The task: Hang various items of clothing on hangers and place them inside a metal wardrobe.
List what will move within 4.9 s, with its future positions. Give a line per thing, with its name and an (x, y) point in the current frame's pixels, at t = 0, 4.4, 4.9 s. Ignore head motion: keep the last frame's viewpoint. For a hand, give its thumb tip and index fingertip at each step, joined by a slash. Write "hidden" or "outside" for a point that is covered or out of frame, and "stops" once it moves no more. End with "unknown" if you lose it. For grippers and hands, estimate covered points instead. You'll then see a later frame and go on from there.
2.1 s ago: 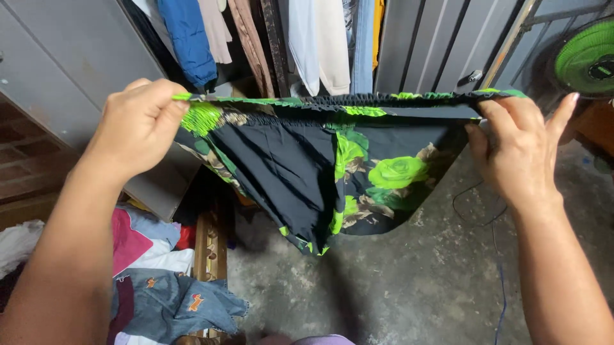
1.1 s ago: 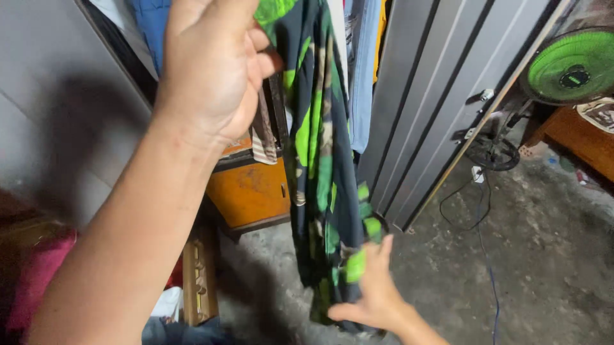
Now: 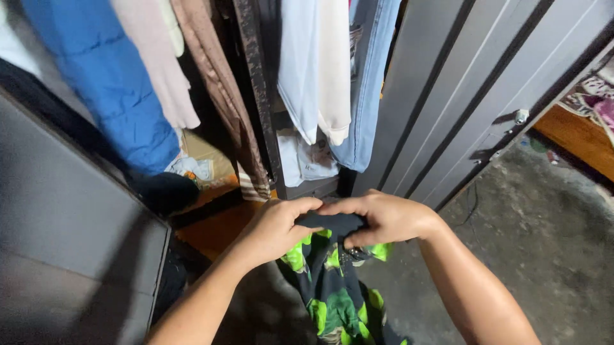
right hand: (346, 247)/(322, 216) outside outside

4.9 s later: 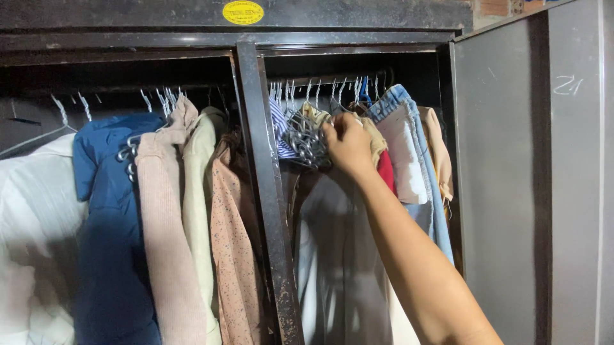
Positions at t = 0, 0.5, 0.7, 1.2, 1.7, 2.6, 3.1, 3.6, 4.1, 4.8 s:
black dress with green flowers: hidden hidden (273, 301) (289, 299) (289, 296) (297, 294) (293, 319) (278, 332) (313, 293) (324, 279)
silver wire hanger: hidden hidden hidden hidden hidden (309, 141) (344, 153) (395, 171) (389, 166) (384, 129)
blue and white striped garment: (280, 129) (280, 129) (280, 129) (271, 107) (291, 127) (291, 127) (291, 127) (291, 127) (280, 106) (304, 95)
right hand: (325, 128)/(332, 127) (327, 146)/(322, 140) (327, 151)/(324, 148) (264, 111)/(257, 111) (275, 143)/(279, 149) (313, 148)/(311, 160) (412, 194)/(394, 210) (477, 233)/(448, 245) (479, 215)/(450, 226) (465, 179)/(436, 192)

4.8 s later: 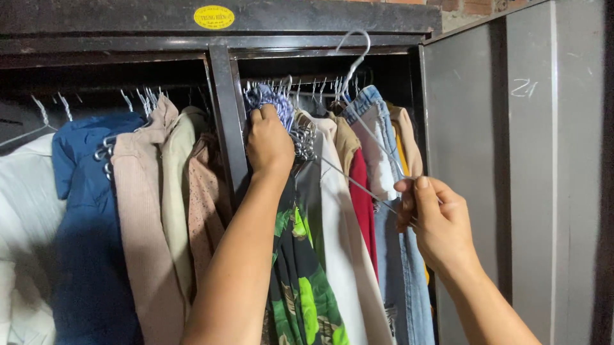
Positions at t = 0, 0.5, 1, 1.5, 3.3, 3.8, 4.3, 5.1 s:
black dress with green flowers: (299, 278) (300, 276) (311, 283) (303, 275) outside outside outside outside
silver wire hanger: (350, 134) (374, 150) (363, 134) (383, 168) hidden hidden outside outside
blue and white striped garment: (271, 103) (275, 115) (267, 122) (258, 157) stops
left hand: (270, 122)/(271, 115) (270, 121)/(261, 107) (288, 143)/(290, 118) (304, 167)/(304, 153) (325, 315)/(325, 266) (296, 288)/(309, 293) (315, 296)/(319, 287) (378, 302)/(381, 289)
right hand: (423, 180)/(399, 192) (467, 203)/(445, 213) (461, 164)/(436, 181) (497, 235)/(471, 240) unknown

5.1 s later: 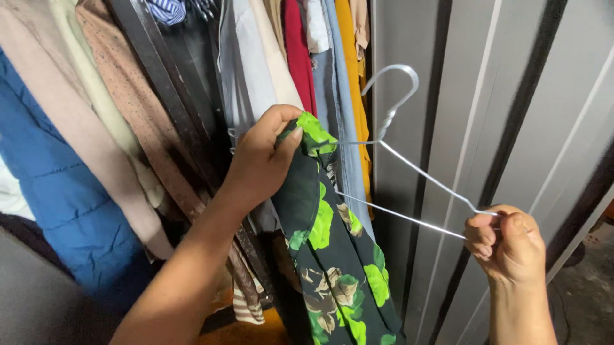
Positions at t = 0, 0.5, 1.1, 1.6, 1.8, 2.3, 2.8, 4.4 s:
black dress with green flowers: (334, 244) (298, 267) (175, 318) outside outside outside outside outside
silver wire hanger: (379, 168) (356, 185) (199, 194) (101, 268) (110, 291) (119, 296) (152, 302) (165, 286)
left hand: (296, 131)/(301, 120) (296, 173)/(302, 153) (145, 209)/(149, 198) (36, 294)/(42, 279) (48, 319)/(51, 306) (85, 314)/(90, 303) (117, 296)/(123, 286) (116, 307)/(107, 302)
right hand: (520, 220)/(479, 223) (547, 237)/(471, 245) (262, 322)/(259, 306) (238, 343)/(243, 323) (260, 308)/(266, 294) (207, 276)/(211, 259) (139, 259)/(146, 265) (289, 332)/(297, 278)

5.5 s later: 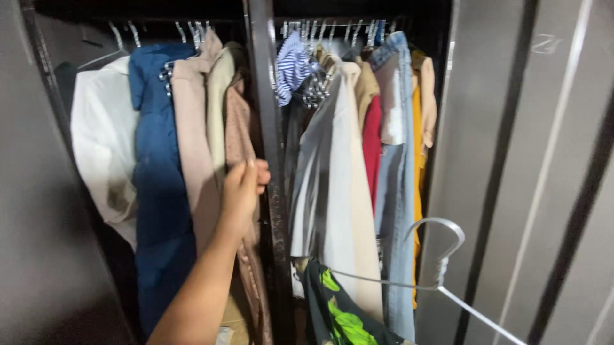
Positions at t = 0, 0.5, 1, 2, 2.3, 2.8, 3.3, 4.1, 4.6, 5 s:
black dress with green flowers: hidden hidden (300, 199) (270, 155) (272, 158) (285, 170) (280, 166) (248, 126) stops
silver wire hanger: hidden hidden (277, 132) (257, 44) (257, 42) (261, 49) (253, 53) (236, 48) hidden hidden
blue puffer jacket: (163, 187) (163, 187) (163, 187) (163, 187) (163, 187) (163, 187) (163, 187) (168, 140) (143, 131) (130, 158)
pink ribbed garment: (197, 144) (197, 144) (172, 113) (181, 111) (179, 114) (152, 113) (179, 118) (222, 136) (200, 132) (231, 171)
cream garment: (219, 125) (219, 125) (186, 95) (195, 95) (193, 98) (165, 105) (197, 113) (227, 126) (208, 126) (234, 163)
speckled peach-brown garment: (242, 163) (261, 139) (240, 128) (243, 137) (241, 136) (234, 119) (253, 146) (256, 138) (228, 140) (230, 184)
left hand: (253, 163)/(267, 168) (273, 132)/(264, 121) (238, 124)/(219, 117) (240, 146)/(227, 120) (243, 146)/(231, 120) (249, 136)/(250, 128) (247, 140)/(248, 110) (223, 181)/(221, 157) (224, 202)/(205, 170) (178, 264)/(151, 232)

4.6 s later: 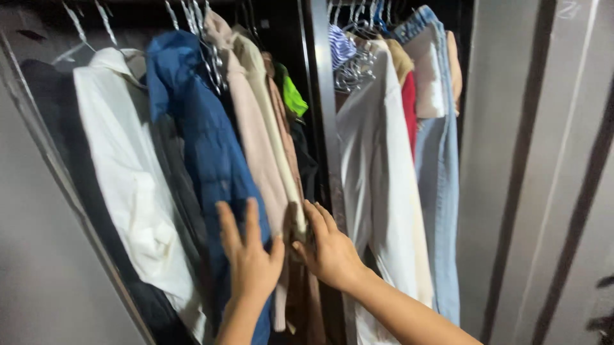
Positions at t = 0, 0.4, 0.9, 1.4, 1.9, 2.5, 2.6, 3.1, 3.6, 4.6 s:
blue puffer jacket: (216, 168) (286, 221) (286, 221) (286, 221) (286, 221) hidden hidden hidden hidden hidden
pink ribbed garment: (254, 153) (309, 197) (309, 197) (309, 197) hidden hidden hidden hidden hidden hidden
cream garment: (278, 144) (334, 188) (334, 188) (334, 188) hidden hidden hidden hidden hidden hidden
speckled peach-brown garment: (291, 158) (337, 217) (337, 217) (337, 217) (337, 217) hidden hidden hidden hidden hidden
grey metal wardrobe door: (43, 240) (43, 240) outside outside outside stops
left hand: (278, 237)/(248, 202) (268, 341)/(221, 310) outside outside unknown
right hand: (301, 245)/(313, 200) (434, 292)/(440, 255) unknown

